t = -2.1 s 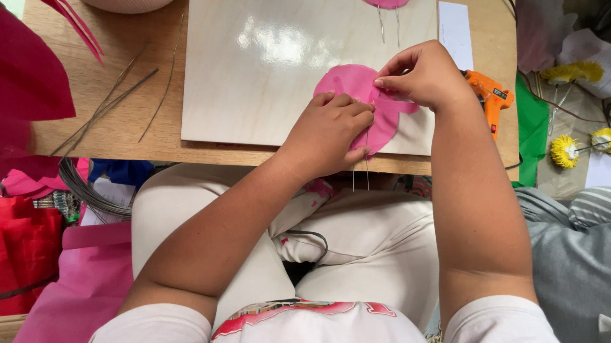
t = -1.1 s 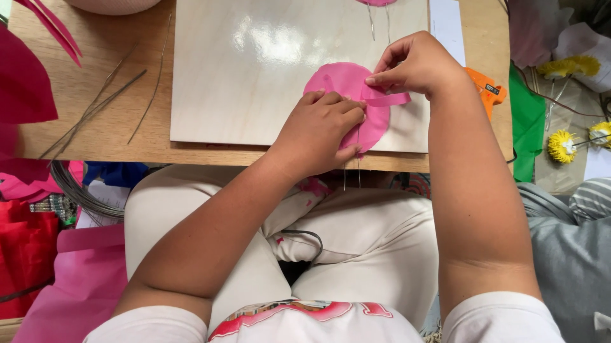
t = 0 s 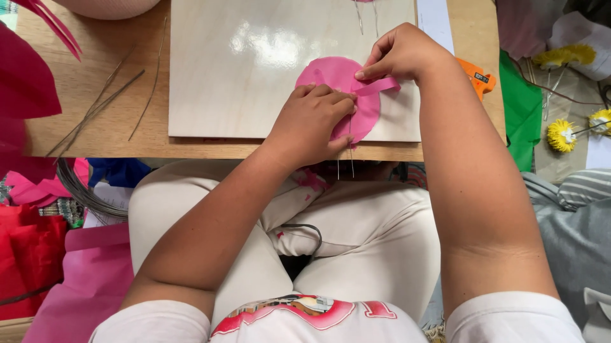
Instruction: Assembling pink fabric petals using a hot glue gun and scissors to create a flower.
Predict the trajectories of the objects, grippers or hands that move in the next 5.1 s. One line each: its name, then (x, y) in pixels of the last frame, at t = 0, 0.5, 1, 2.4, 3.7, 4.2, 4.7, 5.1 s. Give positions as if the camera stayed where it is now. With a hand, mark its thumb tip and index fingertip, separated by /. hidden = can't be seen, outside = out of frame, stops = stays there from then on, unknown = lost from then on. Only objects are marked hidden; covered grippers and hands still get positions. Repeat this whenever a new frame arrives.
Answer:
narrow pink fabric strip: (378, 86) (377, 89) (378, 90) (378, 89) (348, 36) (342, 41) (330, 36) (331, 30)
thin metal wire: (350, 132) (350, 132) (349, 132) (350, 134) (351, 119) stops
left hand: (349, 138)/(352, 112) (351, 140)/(353, 111) (350, 139)/(352, 112) (350, 139)/(346, 117) (336, 89)/(338, 70) (337, 93)/(341, 71) (339, 87)/(339, 67) (344, 99)/(339, 68)
right hand: (356, 81)/(370, 78) (355, 75)/(369, 73) (357, 76)/(370, 76) (388, 41)/(375, 55) (349, 118)/(354, 105) (347, 119)/(350, 104) (347, 123)/(351, 103) (347, 123)/(355, 105)

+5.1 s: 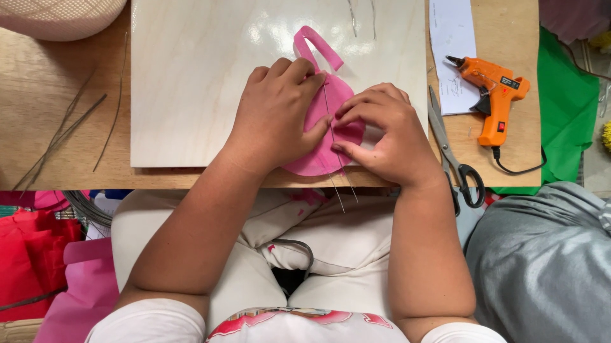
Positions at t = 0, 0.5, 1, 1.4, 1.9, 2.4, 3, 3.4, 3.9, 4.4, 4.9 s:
orange hot glue gun: (498, 89) (498, 89) (498, 89) (504, 83) (504, 83) outside (454, 96) (389, 103) (380, 101) (378, 100) (385, 101)
left hand: (327, 117)/(321, 79) (340, 122)/(317, 91) (339, 131)/(320, 80) (337, 130)/(320, 79) (337, 129)/(320, 79) (336, 129)/(319, 78) (338, 144)/(319, 77) stops
right hand: (329, 147)/(336, 127) (329, 146)/(346, 131) (496, 116)/(516, 111) (509, 113)/(507, 111) (464, 111)/(514, 105) (570, 109)/(581, 102) (448, 111)/(447, 140) (383, 114)/(403, 143) (376, 111)/(394, 136) (374, 111)/(393, 134) (381, 113)/(401, 138)

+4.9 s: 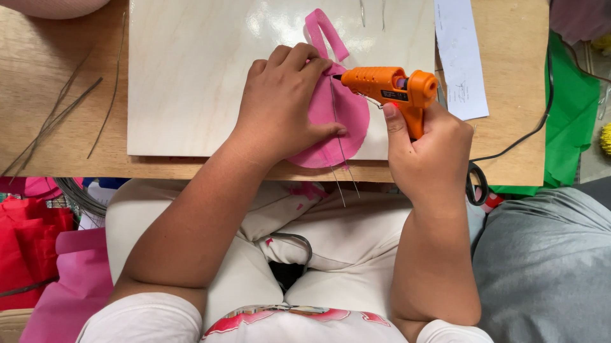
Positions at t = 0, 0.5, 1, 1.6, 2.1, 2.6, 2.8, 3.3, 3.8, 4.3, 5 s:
orange hot glue gun: (397, 91) (396, 93) (397, 93) (397, 99) (394, 101) (398, 103) (399, 104) (395, 109) (400, 109) (390, 117) (533, 72)
right hand: (391, 103)/(410, 130) (390, 106)/(413, 136) (392, 107)/(412, 134) (392, 112)/(413, 140) (388, 113)/(414, 144) (393, 118)/(416, 144) (394, 118)/(419, 147) (392, 123)/(417, 153) (396, 122)/(423, 152) (389, 132)/(406, 139) (544, 103)/(536, 77)

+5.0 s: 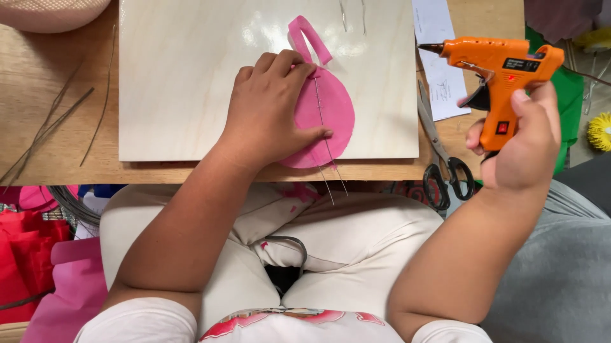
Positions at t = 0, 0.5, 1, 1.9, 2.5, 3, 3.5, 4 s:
narrow pink fabric strip: (303, 25) (303, 24) (302, 24) (304, 24) (304, 22) (304, 22) (312, 24) (315, 46)
orange hot glue gun: (503, 69) (493, 83) (486, 87) stops
left hand: (330, 138)/(311, 72) (330, 138)/(311, 70) (329, 138)/(310, 72) (331, 138)/(312, 71) (330, 138)/(313, 70) (331, 137)/(312, 71) (329, 136)/(311, 59) (330, 129)/(305, 54)
right hand: (518, 99)/(510, 74) (507, 103)/(517, 92) (532, 100)/(529, 78) (489, 129)/(490, 133) (474, 123)/(470, 99) (465, 117)/(467, 110) (358, 71)/(348, 57) (314, 75)/(312, 56)

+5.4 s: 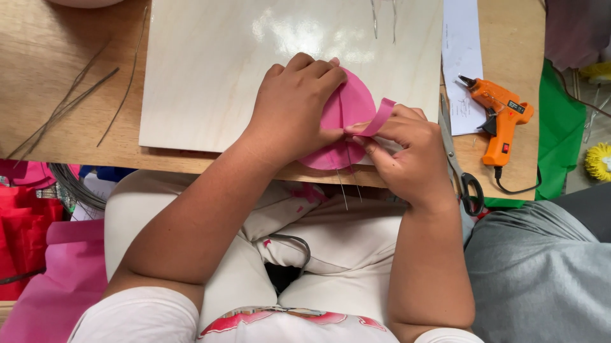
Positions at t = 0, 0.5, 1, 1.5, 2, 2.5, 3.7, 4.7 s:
round pink fabric petal: (334, 118) (335, 118) (335, 118) (336, 118) (333, 119) (334, 119) (331, 118) (328, 107)
narrow pink fabric strip: (371, 124) (365, 125) (364, 133) (350, 114) (343, 115) (350, 119) (362, 87) (355, 35)
left hand: (353, 130)/(340, 82) (353, 176)/(339, 85) (348, 124)/(338, 83) (341, 118)/(337, 80) (344, 121)/(337, 84) (343, 138)/(336, 79) (333, 119)/(328, 94) (331, 109)/(336, 90)
right hand: (368, 139)/(352, 129) (359, 142)/(345, 132) (367, 151)/(343, 136) (347, 128)/(346, 87) (334, 129)/(351, 124) (338, 146)/(357, 142) (360, 97)/(359, 99) (494, 139)/(516, 126)

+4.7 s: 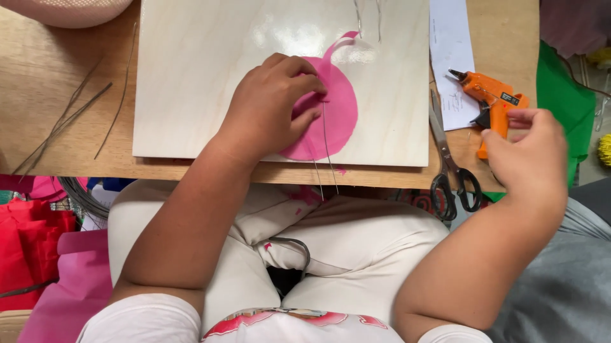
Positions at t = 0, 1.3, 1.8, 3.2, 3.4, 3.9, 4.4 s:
round pink fabric petal: (315, 109) (311, 103) (308, 97) stops
thin metal wire: (325, 133) (322, 127) (319, 121) stops
orange hot glue gun: (498, 99) (568, 65) (488, 85) (371, 103) (370, 102) (372, 102) (381, 104)
left hand: (318, 110)/(322, 92) (313, 102)/(315, 86) (322, 115)/(308, 83) (326, 146)/(311, 82) stops
right hand: (489, 131)/(511, 117) (542, 110)/outside (468, 113)/(468, 109) (368, 115)/(375, 127) (368, 114)/(374, 125) (369, 117)/(380, 135) (377, 120)/(395, 142)

